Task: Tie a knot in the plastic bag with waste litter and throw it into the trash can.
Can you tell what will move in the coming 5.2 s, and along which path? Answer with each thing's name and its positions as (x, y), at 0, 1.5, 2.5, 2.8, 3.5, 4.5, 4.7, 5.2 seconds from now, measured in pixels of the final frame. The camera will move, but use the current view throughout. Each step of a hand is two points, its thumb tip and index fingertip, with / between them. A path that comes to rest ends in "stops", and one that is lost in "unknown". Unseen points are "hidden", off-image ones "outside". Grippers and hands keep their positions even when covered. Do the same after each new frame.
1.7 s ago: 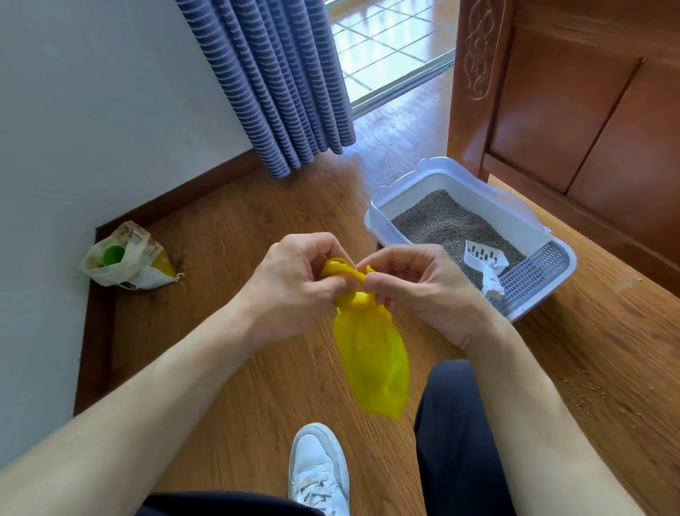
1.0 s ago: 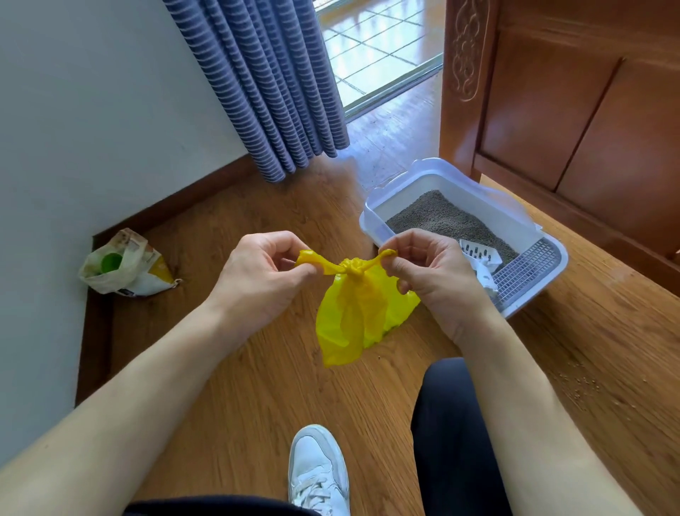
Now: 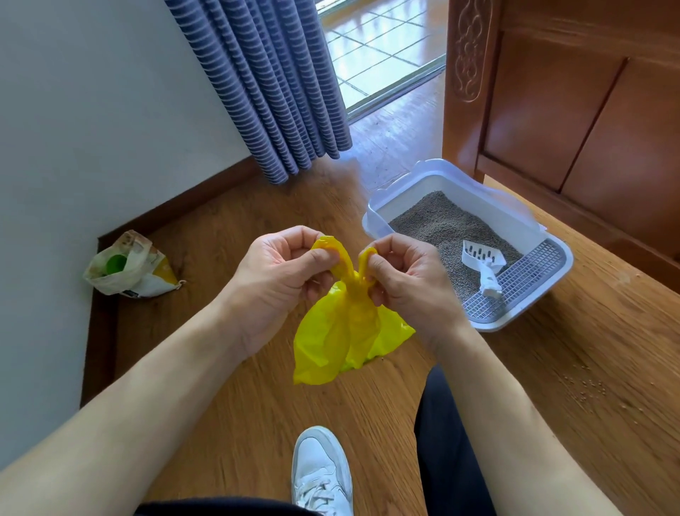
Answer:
yellow plastic waste bag: (346, 322) (346, 303) (350, 318) (356, 324) (364, 324) outside hidden hidden
left hand: (339, 255)/(337, 255) (330, 259)/(332, 261) (363, 290)/(348, 279) (357, 296)/(351, 287) (370, 267)/(364, 271) outside unknown
right hand: (365, 258)/(361, 263) (351, 260)/(350, 271) (358, 274)/(351, 274) (354, 291)/(341, 278) (359, 257)/(366, 269) outside unknown

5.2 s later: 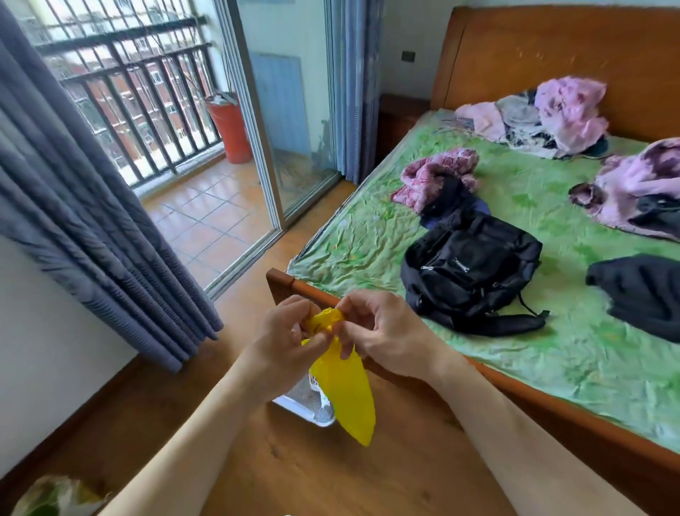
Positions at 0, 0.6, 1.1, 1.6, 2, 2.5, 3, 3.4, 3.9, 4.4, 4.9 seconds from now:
yellow plastic waste bag: (345, 383) (327, 387) outside hidden hidden hidden hidden hidden hidden hidden hidden
left hand: (331, 332)/(326, 334) (326, 316)/(319, 317) (528, 414)/(511, 423) unknown
right hand: (334, 325)/(335, 329) (340, 317)/(345, 329) (539, 430)/(544, 454) unknown

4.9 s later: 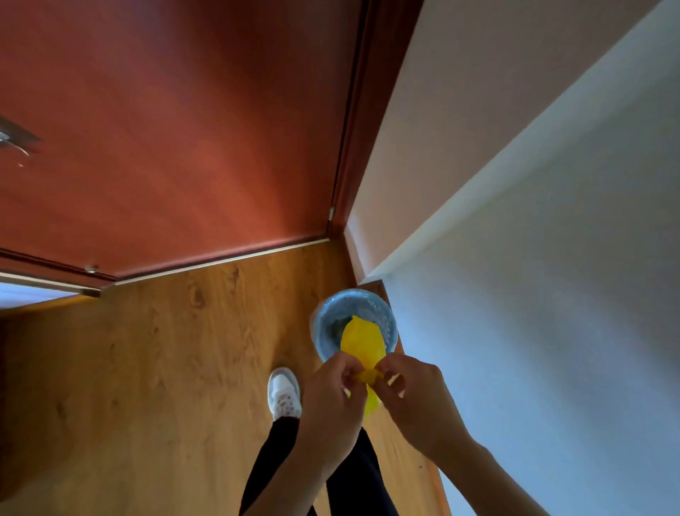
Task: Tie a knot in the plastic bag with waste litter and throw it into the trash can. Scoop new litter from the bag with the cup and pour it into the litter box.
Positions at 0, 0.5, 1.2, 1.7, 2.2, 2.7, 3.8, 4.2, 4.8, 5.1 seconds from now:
yellow plastic waste bag: (363, 347) (346, 314) (337, 326) (334, 326) (339, 331) (339, 331) (339, 331) (339, 331) hidden hidden
left hand: (360, 380)/(367, 379) (345, 327)/(350, 324) (334, 332)/(338, 330) (331, 338)/(328, 326) (324, 331)/(322, 323) (334, 318)/(326, 292) outside unknown
right hand: (370, 376)/(373, 380) (355, 331)/(353, 329) (346, 333)/(343, 332) (336, 341)/(335, 334) (347, 336)/(345, 331) (384, 318)/(382, 303) unknown

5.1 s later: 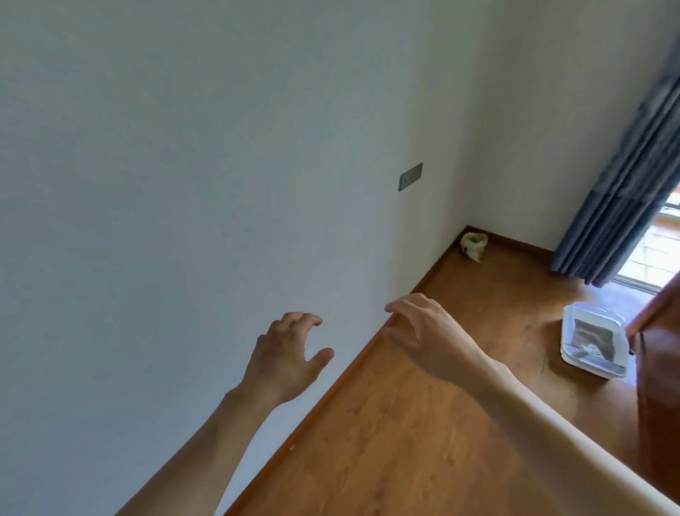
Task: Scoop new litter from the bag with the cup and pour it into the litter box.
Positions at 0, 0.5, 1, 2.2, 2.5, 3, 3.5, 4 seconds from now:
left hand: (332, 344)/(320, 315) (394, 269)/(393, 247) (425, 266)/(428, 250) (523, 190)/(522, 185) (521, 181)/(520, 177) (538, 164)/(535, 161) (537, 158)/(533, 158) (518, 158)/(514, 159)
right hand: (383, 327)/(384, 305) (443, 275)/(453, 270) (490, 270)/(502, 265) (574, 185)/(579, 184) (570, 177)/(574, 177) (580, 163)/(582, 164) (566, 147)/(568, 149) (548, 148)/(549, 154)

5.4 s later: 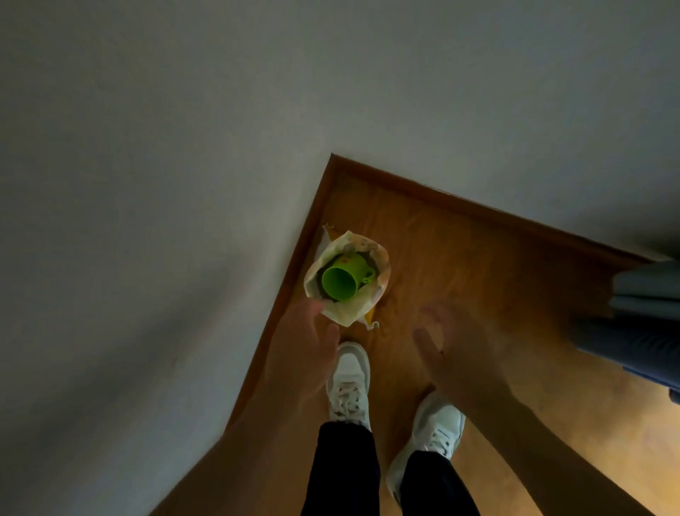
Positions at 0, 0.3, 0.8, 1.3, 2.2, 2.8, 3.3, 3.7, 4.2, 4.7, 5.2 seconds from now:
white and orange cat litter bag: (347, 280) (347, 280) (349, 283) (379, 298) outside outside outside outside outside outside outside
green plastic cup: (345, 278) (345, 278) (346, 274) (380, 287) outside outside outside outside outside outside outside
left hand: (331, 319)/(326, 302) (327, 293)/(320, 271) (314, 271)/(314, 274) (341, 282)/(341, 288) outside outside outside outside outside outside outside
right hand: (414, 326)/(419, 307) (385, 292)/(388, 279) (386, 276)/(384, 286) (435, 300)/(435, 317) outside outside outside outside outside outside outside

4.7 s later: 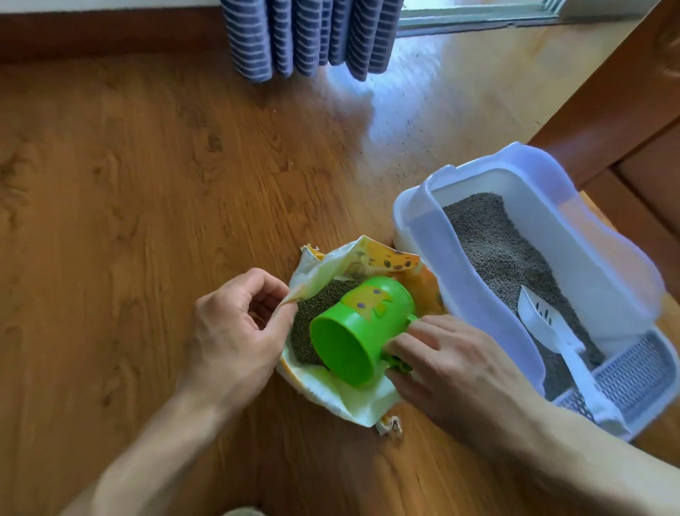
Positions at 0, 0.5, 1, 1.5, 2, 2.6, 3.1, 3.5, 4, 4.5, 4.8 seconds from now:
white and orange cat litter bag: (351, 338) (349, 343) (354, 341) (355, 345) (360, 347) (370, 332) (360, 338) (359, 345) (369, 342) (393, 337) (393, 337)
green plastic cup: (361, 331) (356, 321) (348, 311) (351, 326) (362, 310) (351, 306) (341, 332) (388, 303) (445, 282) (586, 231) (569, 249)
left hand: (294, 301)/(290, 307) (290, 311)/(295, 310) (294, 310)/(300, 311) (289, 310)/(294, 311) (294, 309)/(297, 308) (303, 308)/(308, 306) (290, 307)/(295, 306) (296, 306)/(300, 306) (305, 307)/(312, 304) (372, 298)/(363, 280) (425, 311)/(393, 278)
right hand: (392, 357)/(403, 357) (375, 337)/(387, 340) (343, 320)/(350, 328) (375, 336)/(392, 334) (400, 323)/(410, 329) (330, 314)/(321, 318) (366, 335)/(382, 337) (434, 306)/(428, 323) (497, 288)/(484, 304) (623, 243)/(618, 263) (594, 251)/(602, 268)

